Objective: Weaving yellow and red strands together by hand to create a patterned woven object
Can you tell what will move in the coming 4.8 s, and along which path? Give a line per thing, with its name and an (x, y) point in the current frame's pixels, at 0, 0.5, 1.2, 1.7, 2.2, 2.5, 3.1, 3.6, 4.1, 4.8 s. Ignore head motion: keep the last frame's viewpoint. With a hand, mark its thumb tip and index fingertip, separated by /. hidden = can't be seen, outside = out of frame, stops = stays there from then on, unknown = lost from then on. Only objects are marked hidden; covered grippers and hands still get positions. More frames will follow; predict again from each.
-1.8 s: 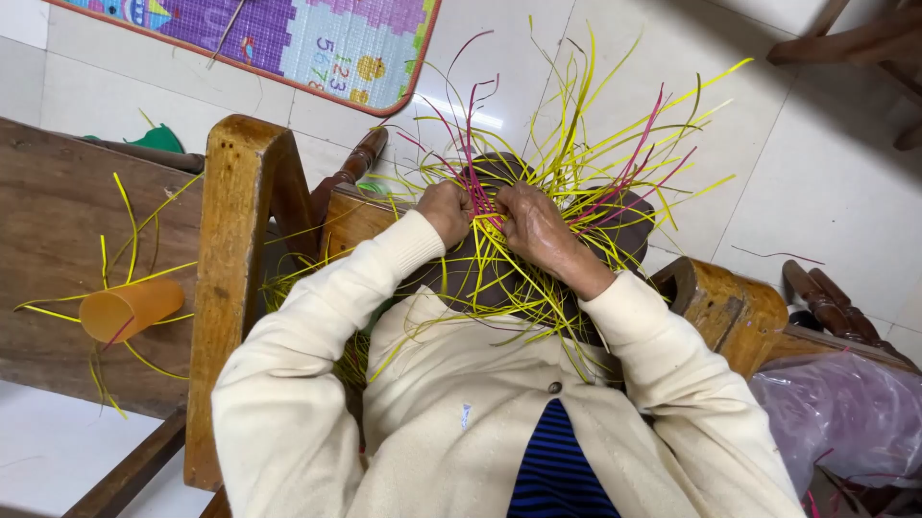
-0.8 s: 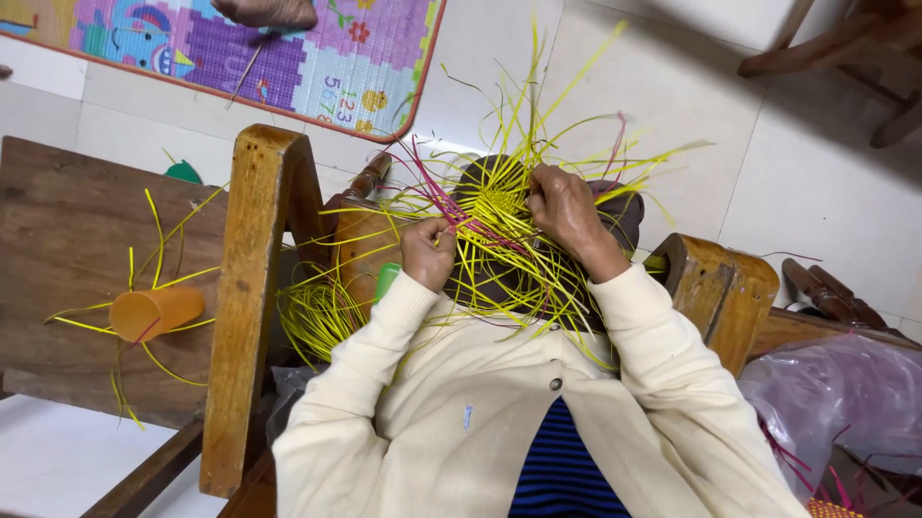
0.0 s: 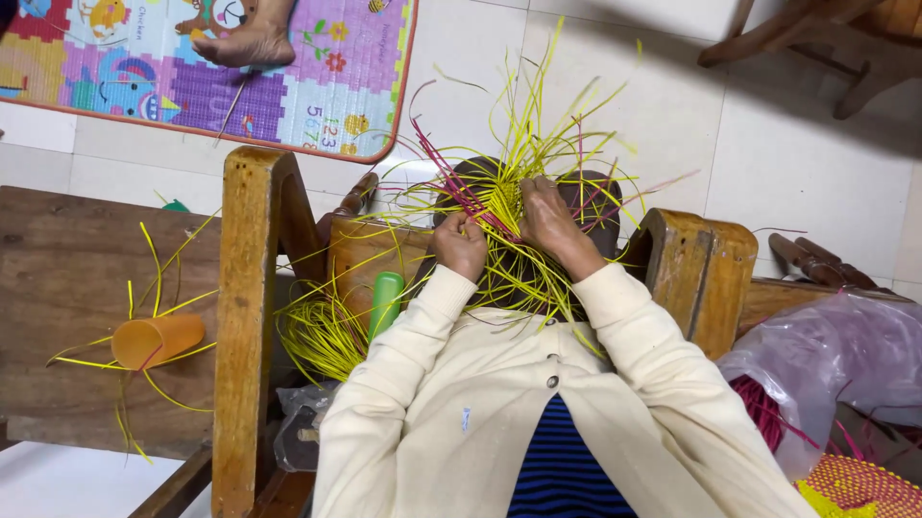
right hand: (534, 220)/(521, 192) (501, 253)/(529, 220) (537, 202)/(534, 193) (529, 203)/(519, 199) (515, 217)/(511, 206) (471, 211)/(472, 207) (486, 230)/(478, 233) (480, 233)/(479, 241) (485, 236)/(479, 239) (488, 236)/(484, 240)

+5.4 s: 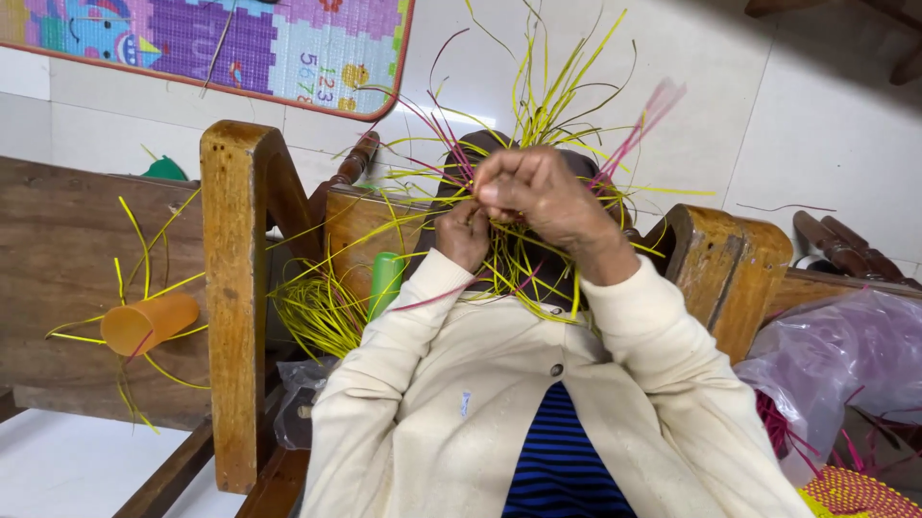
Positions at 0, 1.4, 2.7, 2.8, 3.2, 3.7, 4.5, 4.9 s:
right hand: (477, 194)/(470, 191) (505, 215)/(504, 224) (484, 201)/(479, 203) (483, 204)/(484, 205) (506, 260)/(506, 259) (517, 221)/(520, 223) (504, 222)/(490, 218) (501, 213)/(483, 217)

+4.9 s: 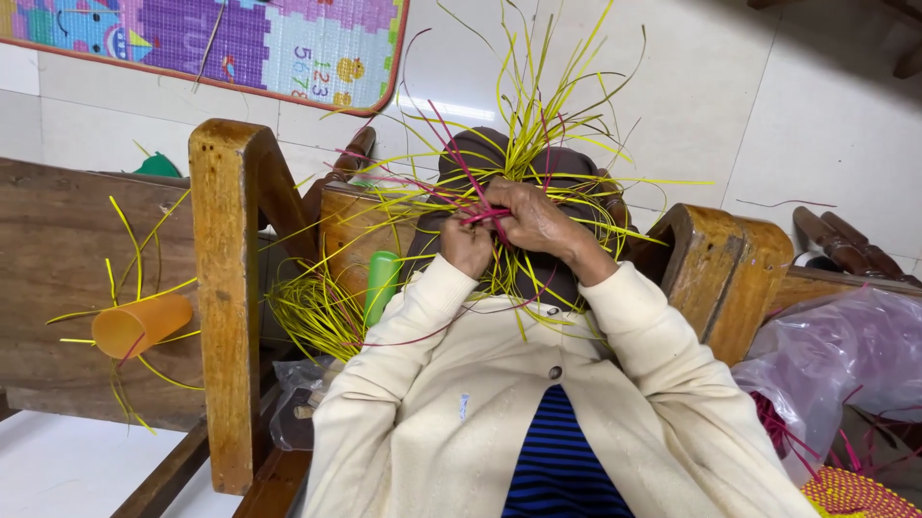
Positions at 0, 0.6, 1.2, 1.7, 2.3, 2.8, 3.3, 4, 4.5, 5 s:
left hand: (480, 225)/(492, 224) (485, 213)/(494, 212) (488, 212)/(496, 210) (491, 217)/(501, 219) (486, 217)/(498, 219) (493, 218)/(497, 218) (490, 224)/(497, 227) (491, 213)/(501, 212) (496, 206)/(498, 211) (500, 201)/(497, 215)
right hand: (496, 214)/(477, 219) (515, 222)/(520, 225) (521, 213)/(522, 216) (503, 224)/(492, 211) (514, 244)/(511, 253) (526, 223)/(534, 225) (511, 219)/(503, 226) (587, 181)/(599, 125) (682, 148)/(779, 123) (502, 202)/(497, 201)

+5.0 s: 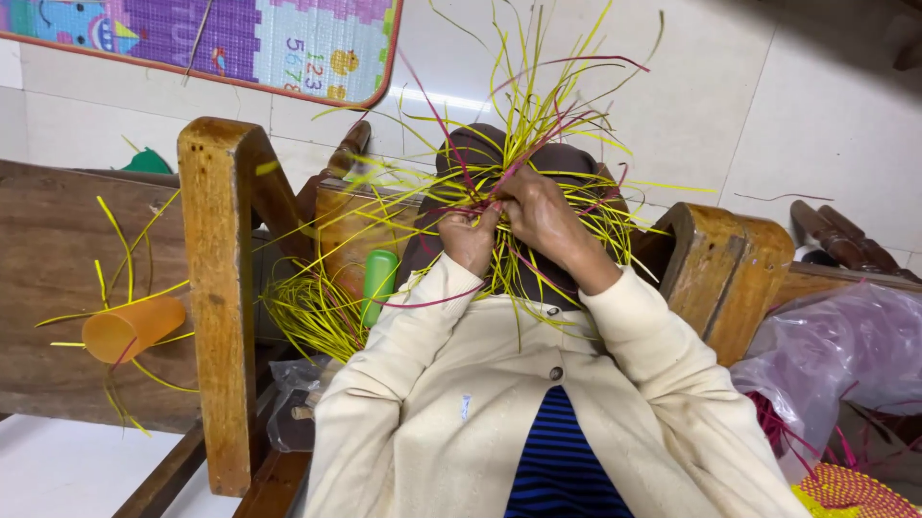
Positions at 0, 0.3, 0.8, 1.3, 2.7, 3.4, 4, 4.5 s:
left hand: (500, 200)/(497, 214) (494, 207)/(499, 203) (496, 211)/(487, 194) (496, 211)/(484, 205) (475, 214)/(478, 213) (476, 223)/(484, 220) (473, 214)/(476, 213) (468, 221)/(475, 213)
right hand: (502, 203)/(497, 201) (492, 210)/(486, 206) (490, 224)/(484, 224) (457, 294)/(447, 302) (495, 213)/(489, 205) (481, 222)/(477, 216) (498, 248)/(501, 257) (499, 247)/(509, 251)

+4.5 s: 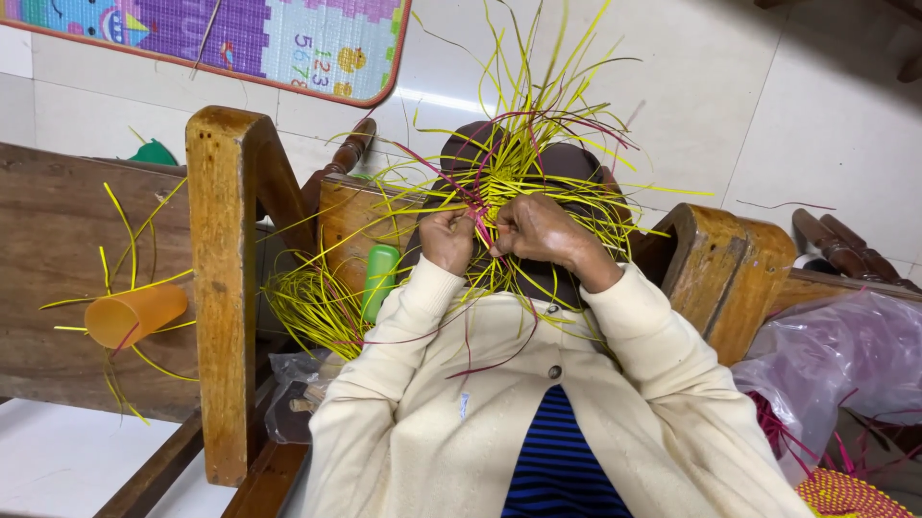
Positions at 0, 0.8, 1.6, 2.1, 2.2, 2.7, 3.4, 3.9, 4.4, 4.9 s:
right hand: (501, 241)/(510, 246) (496, 220)/(492, 235) (495, 216)/(493, 223) (491, 215)/(484, 214) (491, 213)/(480, 213) (492, 265)/(498, 267) (510, 214)/(507, 228) (489, 194)/(487, 204) (505, 261)/(503, 263) (508, 216)/(508, 231)

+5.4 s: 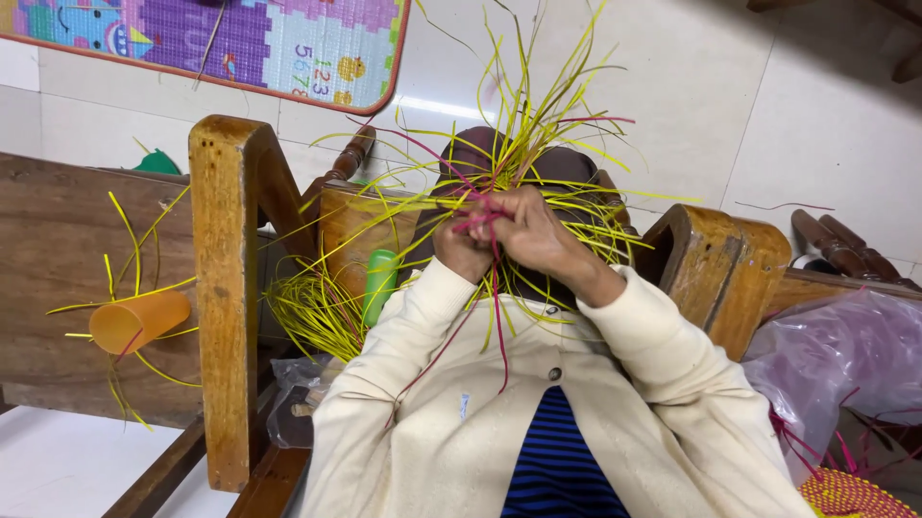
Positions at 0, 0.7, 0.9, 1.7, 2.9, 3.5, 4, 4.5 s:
left hand: (491, 221)/(491, 220) (488, 218)/(495, 215) (474, 220)/(485, 218) (485, 213)/(489, 205) (487, 221)/(484, 237) (484, 212)/(485, 206) (485, 207)/(484, 198) (492, 205)/(492, 203)
right hand: (485, 228)/(476, 238) (479, 220)/(484, 217) (498, 218)/(495, 224) (488, 190)/(489, 195) (507, 208)/(505, 215) (553, 209)/(537, 192) (500, 208)/(493, 208) (497, 202)/(494, 205)

